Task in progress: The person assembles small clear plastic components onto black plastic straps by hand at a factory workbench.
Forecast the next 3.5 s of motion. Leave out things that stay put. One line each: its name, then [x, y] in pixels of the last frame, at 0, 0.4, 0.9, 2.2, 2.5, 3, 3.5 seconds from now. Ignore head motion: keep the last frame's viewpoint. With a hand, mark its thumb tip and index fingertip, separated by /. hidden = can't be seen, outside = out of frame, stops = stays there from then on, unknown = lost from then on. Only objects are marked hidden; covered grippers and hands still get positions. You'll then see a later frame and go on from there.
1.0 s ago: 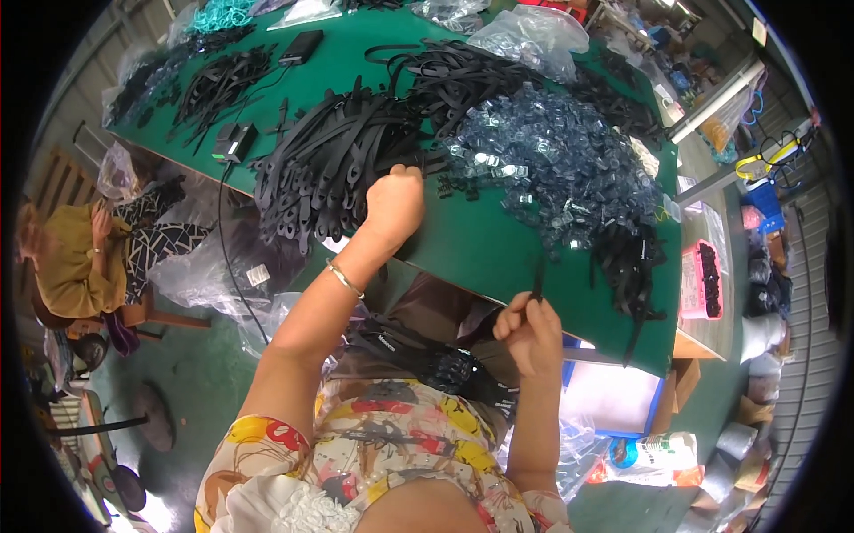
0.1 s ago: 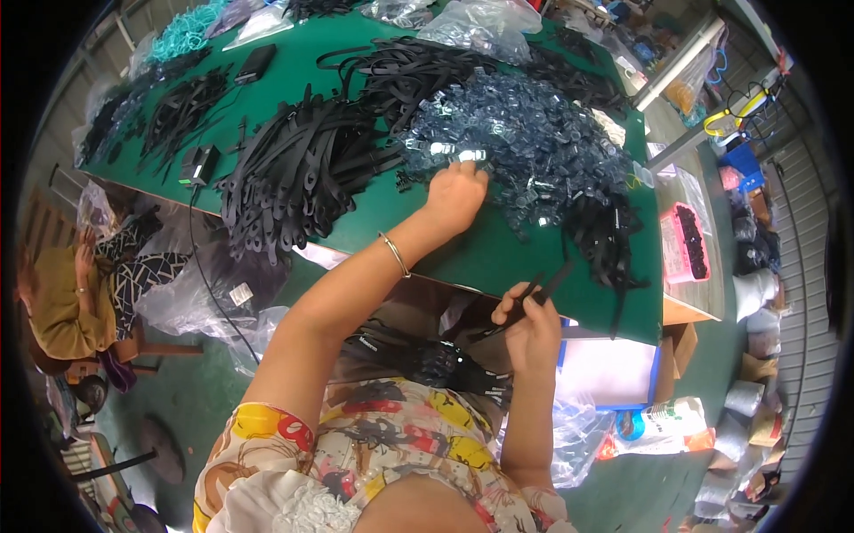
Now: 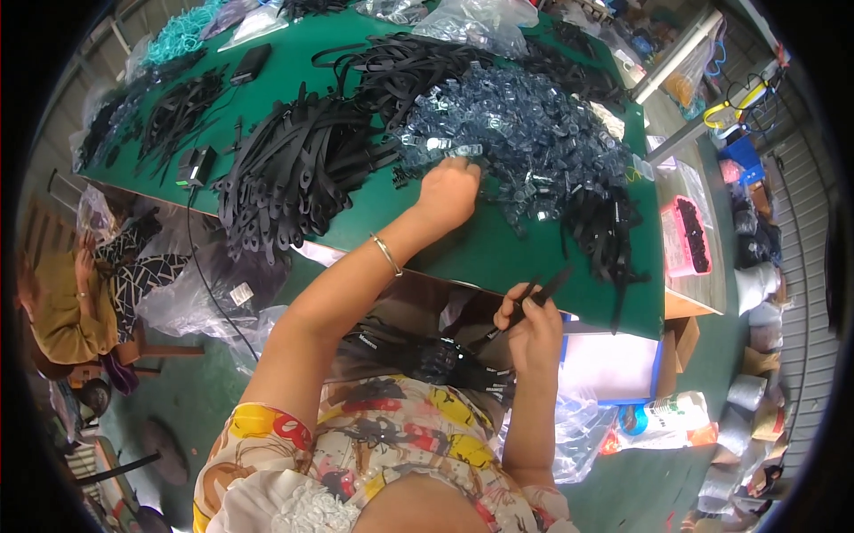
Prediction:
black plastic strap: [536, 297] [527, 304] [503, 314] [478, 348] [480, 348] [483, 362] [480, 346]
small clear plastic buckle: [467, 155] [486, 297] [474, 322] [450, 343] [444, 349] [454, 338] [442, 345]
left hand: [465, 187]/[468, 178] [476, 278]/[480, 291] [460, 300]/[469, 314] [447, 341]/[440, 345] [442, 349]/[434, 350] [447, 340]/[445, 328] [450, 358]/[445, 335]
right hand: [530, 297]/[519, 290] [516, 306]/[508, 301] [483, 320]/[478, 317] [445, 355]/[459, 337] [443, 363]/[458, 341] [462, 338]/[469, 328] [451, 345]/[453, 364]

